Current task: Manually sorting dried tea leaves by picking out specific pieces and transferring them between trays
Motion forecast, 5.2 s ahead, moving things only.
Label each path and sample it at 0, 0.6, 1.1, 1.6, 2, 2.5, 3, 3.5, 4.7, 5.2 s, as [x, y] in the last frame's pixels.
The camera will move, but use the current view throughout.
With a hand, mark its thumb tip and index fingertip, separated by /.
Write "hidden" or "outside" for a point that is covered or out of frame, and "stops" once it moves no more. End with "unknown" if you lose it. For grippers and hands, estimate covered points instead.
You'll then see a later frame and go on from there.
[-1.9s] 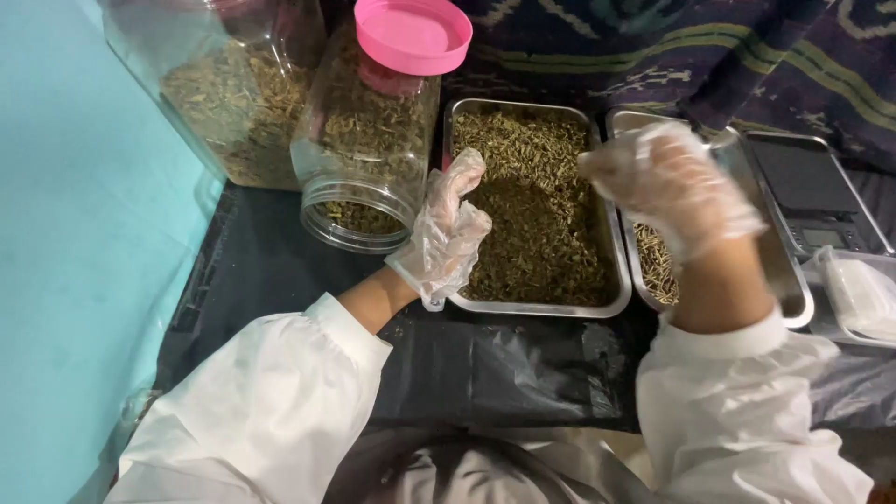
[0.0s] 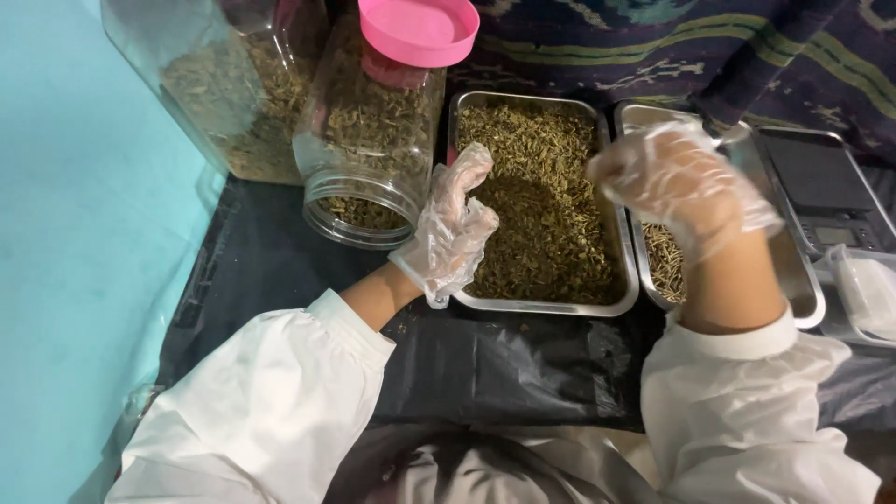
pinch of dried tea leaves and stems: hidden [563, 180] [560, 183] [565, 191] [573, 187] [582, 183] [558, 210] [590, 192] hidden hidden
left hand: [495, 214]/[486, 161] [499, 207]/[488, 161] [481, 203]/[485, 163] [488, 211]/[488, 164] [494, 215]/[491, 169] [495, 215]/[493, 168] [500, 217]/[492, 167] [498, 216]/[495, 171] [500, 223]/[494, 172] [496, 223]/[492, 172]
right hand: [603, 167]/[604, 185] [559, 197]/[548, 178] [570, 176]/[572, 176] [591, 155]/[602, 139] [576, 226]/[564, 217] [593, 187]/[573, 179] [566, 204]/[559, 200] [598, 183]/[596, 199] [562, 252]/[532, 239] [555, 206]/[559, 201]

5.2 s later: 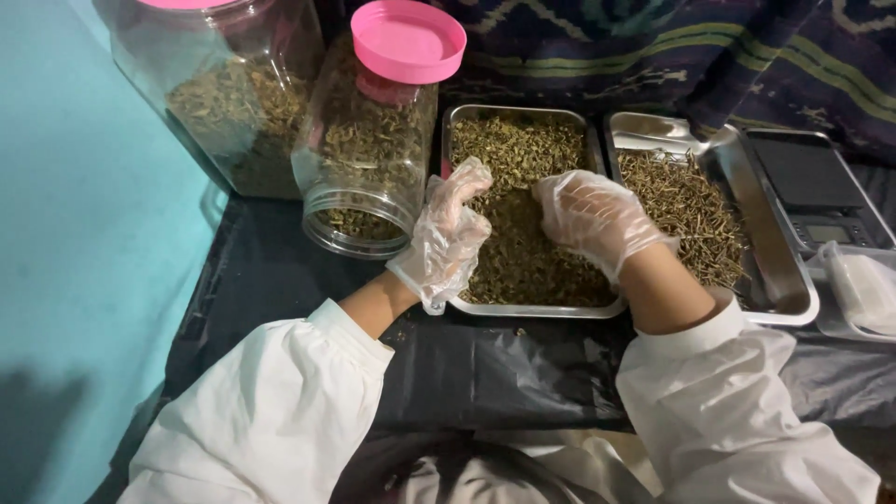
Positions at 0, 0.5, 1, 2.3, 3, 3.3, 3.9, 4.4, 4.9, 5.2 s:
pinch of dried tea leaves and stems: hidden hidden hidden hidden hidden [523, 182] [528, 181] [531, 179] [533, 181] [544, 179]
left hand: [491, 231]/[485, 183] [471, 211]/[491, 183] [483, 225]/[480, 182] [486, 225]/[480, 173] [486, 219]/[483, 171] [484, 225]/[481, 175] [462, 189]/[495, 182] [469, 202]/[491, 182] [476, 216]/[485, 181] [484, 221]/[484, 177]
right hand: [549, 213]/[553, 209] [560, 209]/[559, 207] [538, 198]/[527, 193] [517, 187]/[535, 200] [514, 210]/[510, 199] [535, 179]/[519, 167] [538, 173]/[515, 167] [550, 187]/[519, 163] [542, 191]/[525, 172] [543, 191]/[532, 162]

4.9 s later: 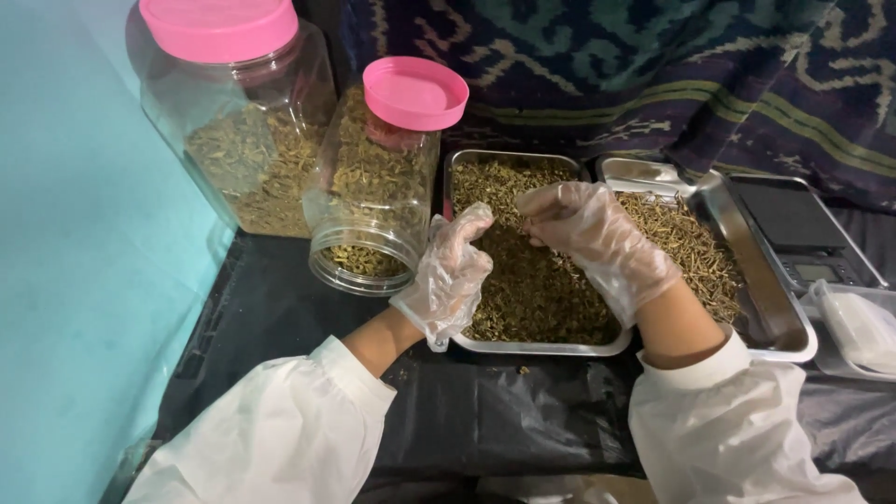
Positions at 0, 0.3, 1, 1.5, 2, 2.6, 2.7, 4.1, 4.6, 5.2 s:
pinch of dried tea leaves and stems: [529, 220] [540, 219] hidden hidden hidden hidden hidden hidden hidden [564, 209]
left hand: [475, 253]/[483, 219] [482, 258]/[482, 216] [491, 267]/[470, 206] [459, 255]/[467, 206] [470, 263]/[483, 222] [474, 267]/[475, 211] [466, 267]/[473, 216] [476, 268]/[471, 218] [482, 269]/[477, 216] [485, 268]/[480, 219]
right hand: [538, 229]/[522, 211] [539, 230]/[528, 202] [597, 204]/[580, 194] [576, 225]/[580, 201] [541, 300]/[518, 266] [539, 250]/[535, 214] [553, 251]/[547, 219] [566, 228]/[566, 225] [568, 209]/[553, 209] [556, 212]/[540, 207]

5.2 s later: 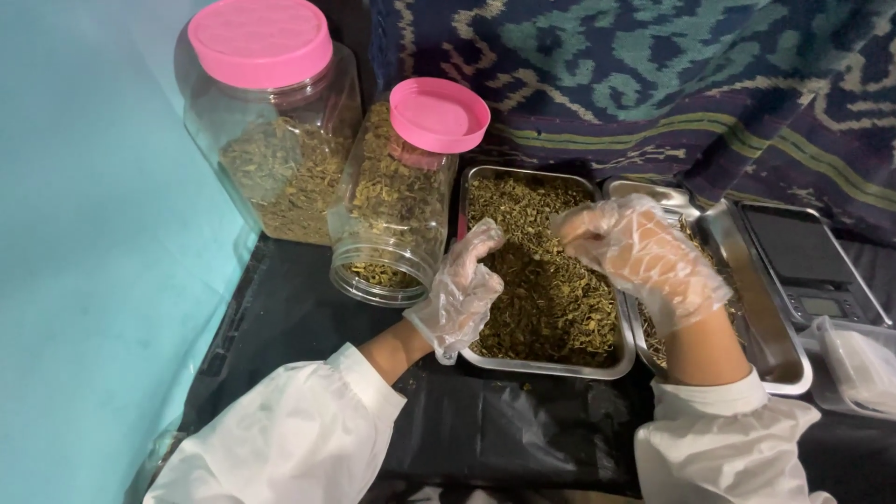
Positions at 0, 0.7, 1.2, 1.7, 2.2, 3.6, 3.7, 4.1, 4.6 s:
right hand: [569, 238]/[554, 231] [639, 239]/[635, 209] [553, 260]/[558, 260] [537, 248]/[532, 261] [539, 258]/[527, 259] [663, 208]/[631, 189] [649, 222]/[618, 188] [547, 281]/[546, 273] [541, 269]/[529, 268]

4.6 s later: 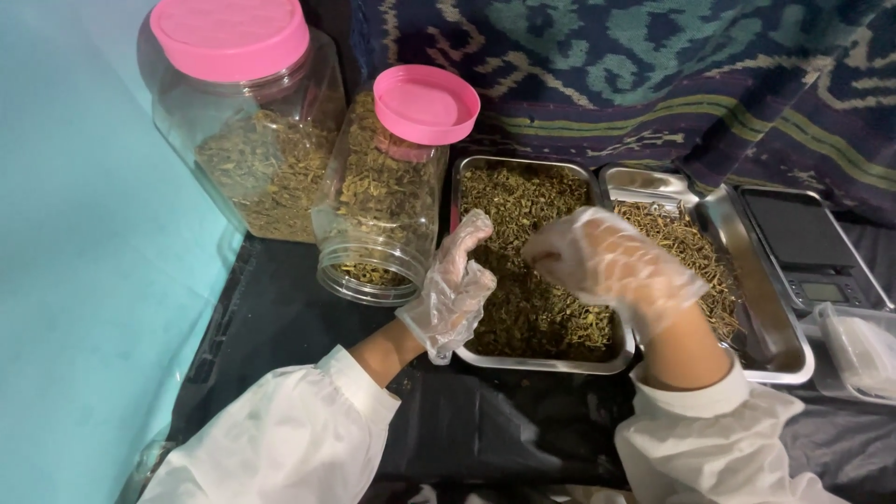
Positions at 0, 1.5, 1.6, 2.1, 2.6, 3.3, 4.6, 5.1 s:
pinch of dried tea leaves and stems: hidden [585, 236] [586, 237] hidden hidden [563, 248] [571, 246] [612, 226]
right hand: [539, 263]/[527, 262] [581, 242]/[560, 239] [588, 240]/[557, 232] [599, 269]/[565, 274] [519, 307]/[498, 300] [574, 240]/[547, 225] [570, 245]/[550, 242] [617, 228]/[600, 228]

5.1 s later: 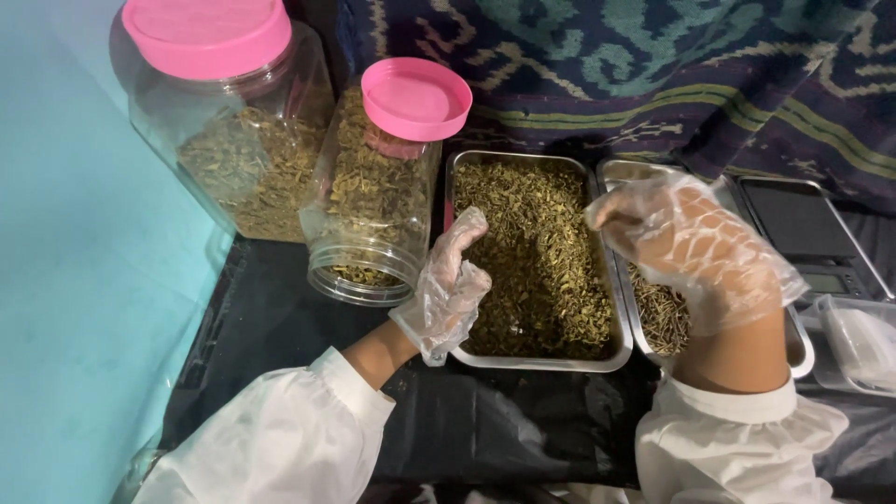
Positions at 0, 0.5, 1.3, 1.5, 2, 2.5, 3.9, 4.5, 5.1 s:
pinch of dried tea leaves and stems: [605, 221] [589, 223] [561, 226] [556, 226] [586, 221] hidden hidden hidden hidden
left hand: [485, 277]/[481, 227] [485, 279]/[481, 226] [489, 282]/[475, 222] [487, 282]/[474, 223] [486, 280]/[477, 223] [483, 279]/[479, 227] [477, 283]/[465, 220] [480, 280]/[462, 206] [478, 278]/[473, 216]
right hand: [610, 224]/[592, 223] [683, 215]/[719, 216] [555, 243]/[531, 234] [553, 226]/[543, 219] [579, 229]/[561, 212] [660, 215]/[660, 194] [530, 231]/[514, 209] [554, 234]/[523, 211] [591, 206]/[566, 197]

